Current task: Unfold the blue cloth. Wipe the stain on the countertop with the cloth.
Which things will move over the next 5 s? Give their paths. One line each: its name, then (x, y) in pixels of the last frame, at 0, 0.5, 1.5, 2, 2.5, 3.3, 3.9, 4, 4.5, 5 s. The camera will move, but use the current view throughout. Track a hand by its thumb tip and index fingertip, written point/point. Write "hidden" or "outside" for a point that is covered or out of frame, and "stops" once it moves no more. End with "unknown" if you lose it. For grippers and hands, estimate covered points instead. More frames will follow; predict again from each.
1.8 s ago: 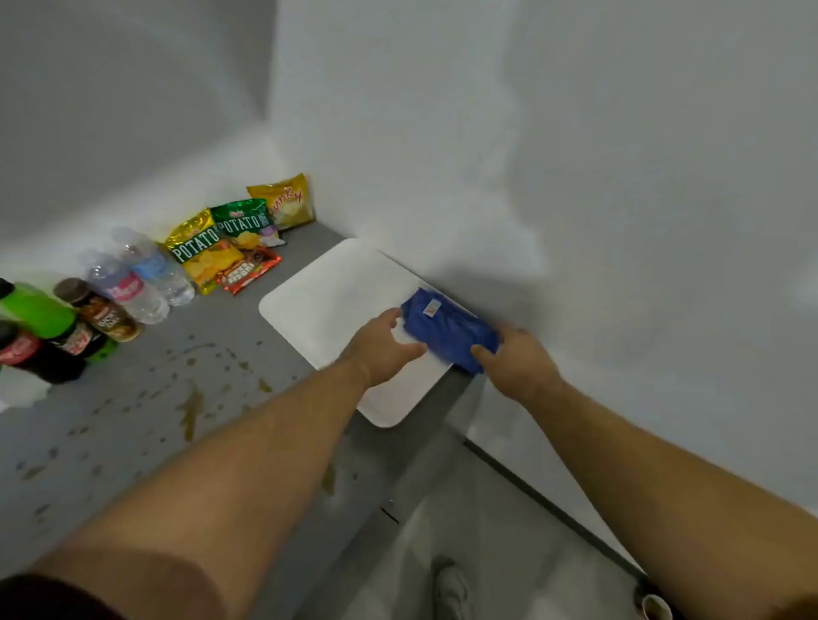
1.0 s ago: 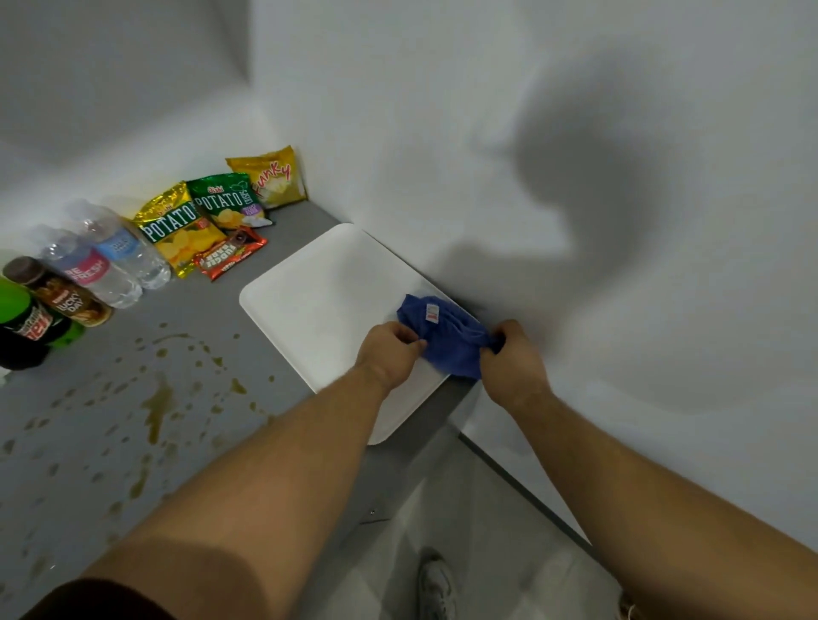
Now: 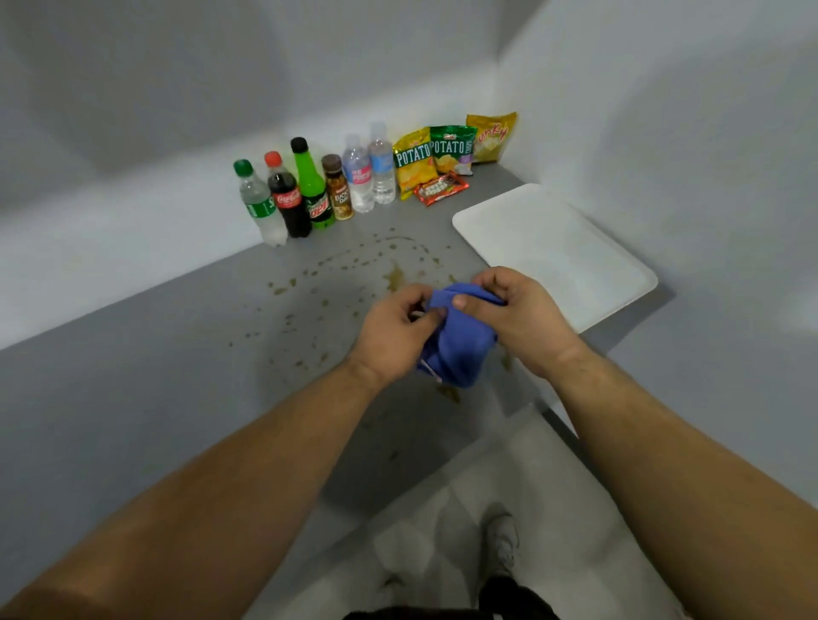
blue cloth: (459, 336) (396, 373) (365, 458) (357, 462) (360, 458) (351, 442) (352, 434) (362, 429) (350, 428) (329, 411)
left hand: (438, 309)/(436, 313) (367, 341)/(387, 331) (292, 444)/(292, 445) (302, 470)/(291, 448) (275, 480)/(268, 457) (258, 426)/(248, 404) (259, 425)/(246, 401) (260, 425)/(247, 402) (263, 424)/(245, 401) (248, 397)/(244, 373)
right hand: (455, 299)/(466, 296) (419, 363)/(436, 375) (395, 403)/(398, 397) (391, 420)/(389, 391) (311, 471)/(326, 418) (306, 450)/(314, 404) (306, 448)/(316, 400) (315, 444)/(326, 395) (300, 444)/(317, 389) (281, 417)/(296, 374)

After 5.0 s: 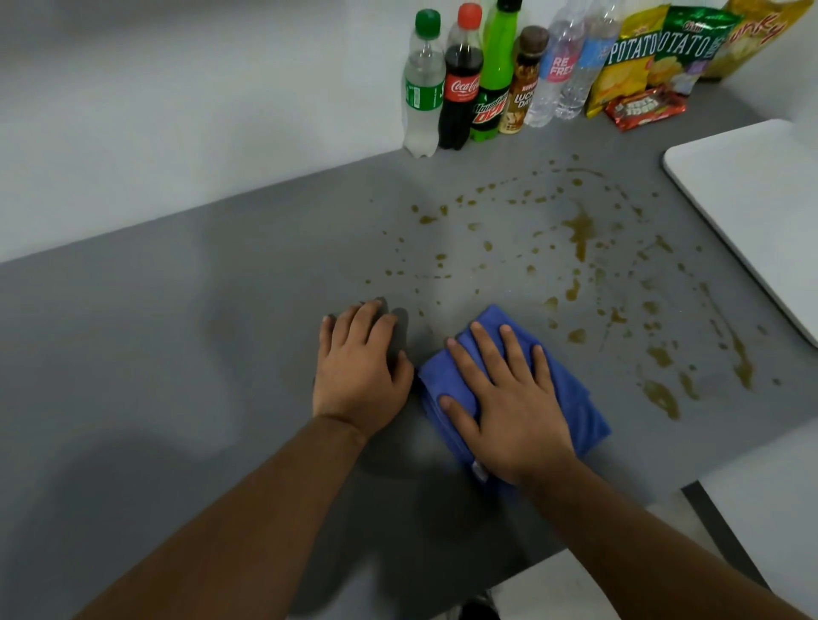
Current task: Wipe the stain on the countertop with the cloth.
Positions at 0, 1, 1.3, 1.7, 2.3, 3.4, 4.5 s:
blue cloth: (509, 399) (466, 344) (467, 319) (446, 353) (421, 320) (444, 251) (412, 225)
left hand: (396, 357)/(388, 322) (351, 307)/(346, 280) (348, 298)/(339, 265) (336, 290)/(339, 261) (336, 285)/(340, 261) (350, 242)/(341, 216) (345, 250)/(340, 214)
right hand: (444, 394)/(458, 338) (410, 345)/(413, 297) (409, 312)/(422, 264) (392, 352)/(390, 306) (368, 312)/(369, 269) (399, 236)/(404, 200) (368, 209)/(376, 178)

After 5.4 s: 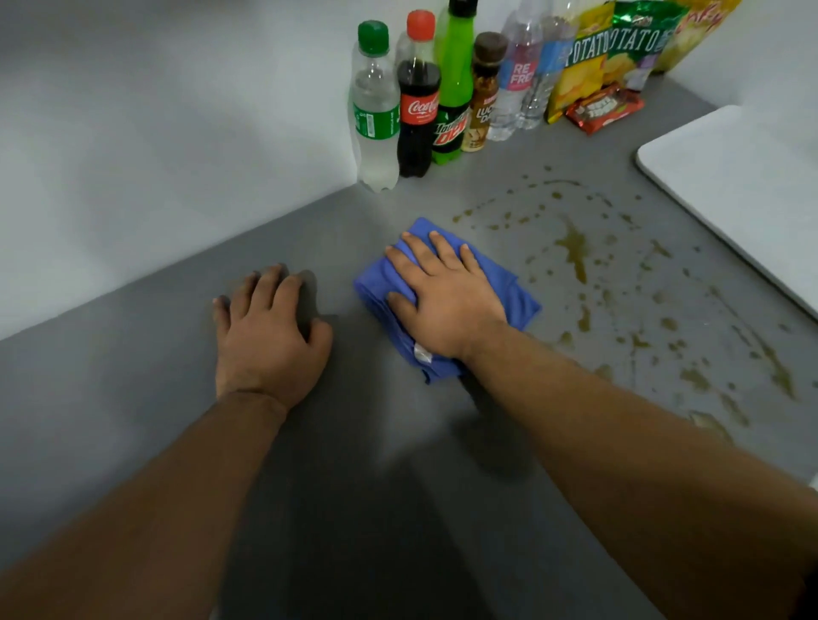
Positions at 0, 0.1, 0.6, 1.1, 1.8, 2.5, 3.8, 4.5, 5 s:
blue cloth: (444, 298) (438, 293) (499, 399) (549, 468) (620, 473) (694, 512) (667, 411) (624, 396) (601, 368)
left hand: (318, 325)/(298, 283) (320, 323)/(299, 283) (374, 361)/(366, 328) (400, 375)/(390, 348) (529, 415)/(518, 380) (542, 426)/(521, 385) (543, 421)/(521, 381) (496, 347)/(479, 313) (495, 342)/(477, 313)
right hand: (394, 293)/(395, 248) (385, 285)/(388, 241) (446, 391)/(436, 336) (490, 461)/(479, 396) (556, 450)/(548, 389) (627, 498)/(609, 428) (603, 385)/(602, 328) (559, 381)/(554, 327) (542, 350)/(543, 300)

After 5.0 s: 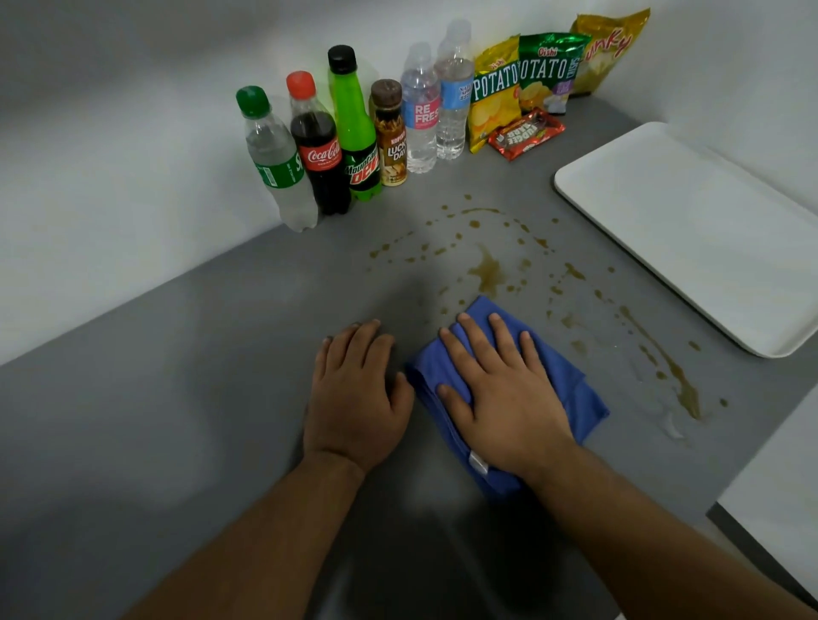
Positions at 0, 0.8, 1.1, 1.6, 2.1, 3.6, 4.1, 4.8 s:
blue cloth: (502, 396) (506, 386) (473, 364) (457, 346) (428, 318) (444, 293) (472, 328) (489, 388)
left hand: (396, 376)/(385, 347) (389, 370)/(384, 342) (364, 333)/(358, 303) (348, 320)/(340, 292) (352, 304)/(340, 291) (357, 328)/(336, 292) (359, 325)/(335, 292) (530, 370)/(504, 327)
right hand: (442, 382)/(451, 330) (445, 377)/(459, 323) (410, 354)/(418, 304) (392, 338)/(400, 291) (372, 303)/(378, 265) (396, 274)/(401, 238) (427, 309)/(434, 269) (702, 325)/(693, 319)

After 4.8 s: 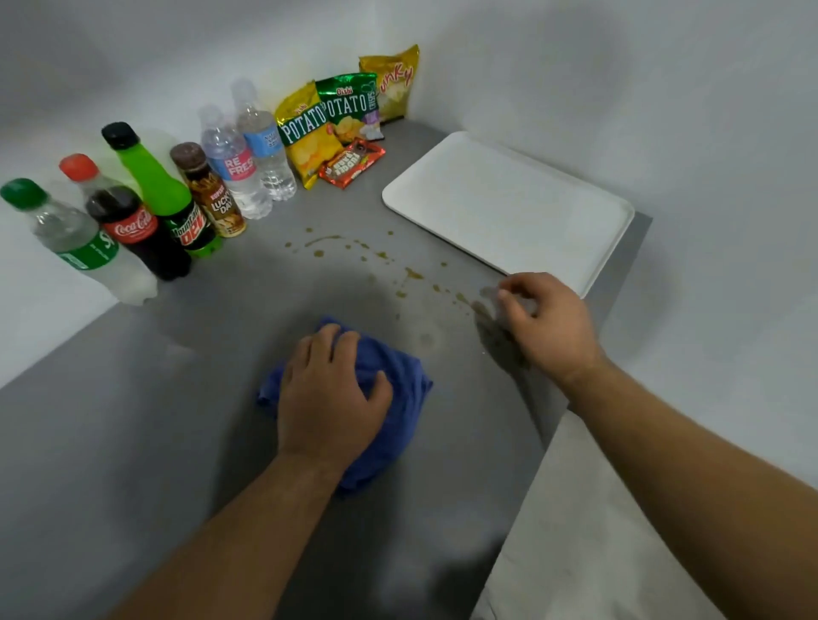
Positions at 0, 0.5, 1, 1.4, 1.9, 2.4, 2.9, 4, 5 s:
blue cloth: (348, 401) (366, 369) (394, 386) (437, 375) (428, 353) (442, 338) (437, 338) (476, 335) (433, 385)
left hand: (377, 374)/(350, 342) (429, 348)/(383, 310) (444, 381)/(417, 329) (494, 378)/(466, 324) (484, 356)/(461, 306) (499, 343)/(473, 295) (486, 340)/(469, 293) (528, 342)/(516, 294) (481, 386)/(466, 330)
right hand: (502, 294)/(500, 290) (541, 272)/(547, 272) (550, 271)/(547, 264) (551, 271)/(556, 253) (552, 268)/(557, 252) (551, 267)/(557, 251) (554, 267)/(557, 253) (564, 266)/(560, 254) (556, 260)/(549, 262)

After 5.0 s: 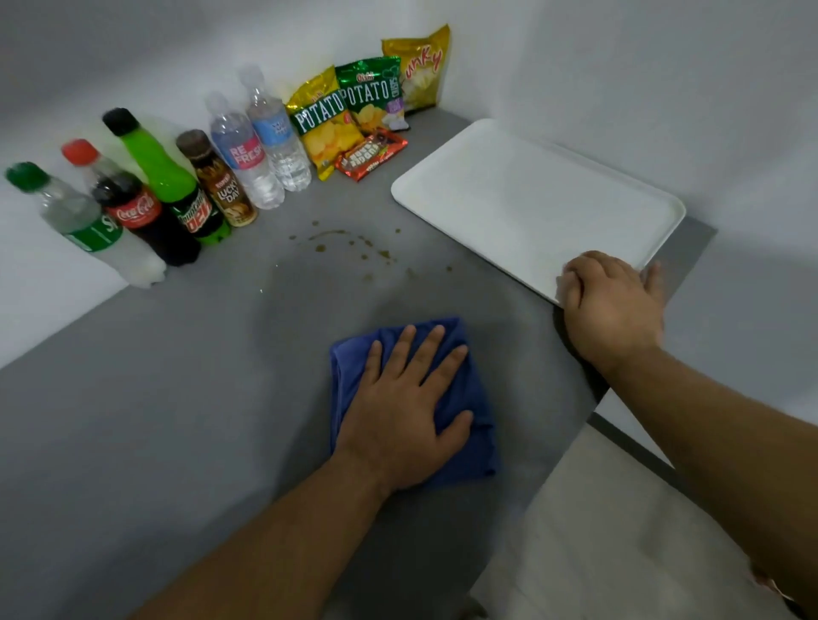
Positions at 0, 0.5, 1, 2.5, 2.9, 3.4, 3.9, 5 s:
blue cloth: (412, 403) (398, 296) (372, 309) (289, 259) (303, 276) (347, 285) (346, 290) (288, 286)
left hand: (465, 411)/(457, 345) (445, 294)/(431, 249) (415, 311)/(412, 262) (328, 246)/(313, 211) (343, 276)/(338, 234) (389, 293)/(387, 244) (396, 298)/(387, 250) (216, 323)/(221, 304)
right hand: (577, 273)/(572, 274) (528, 258)/(541, 264) (526, 258)/(542, 260) (462, 228)/(475, 223) (462, 226)/(475, 223) (464, 227)/(475, 222) (462, 227)/(476, 222) (381, 301)/(367, 286)

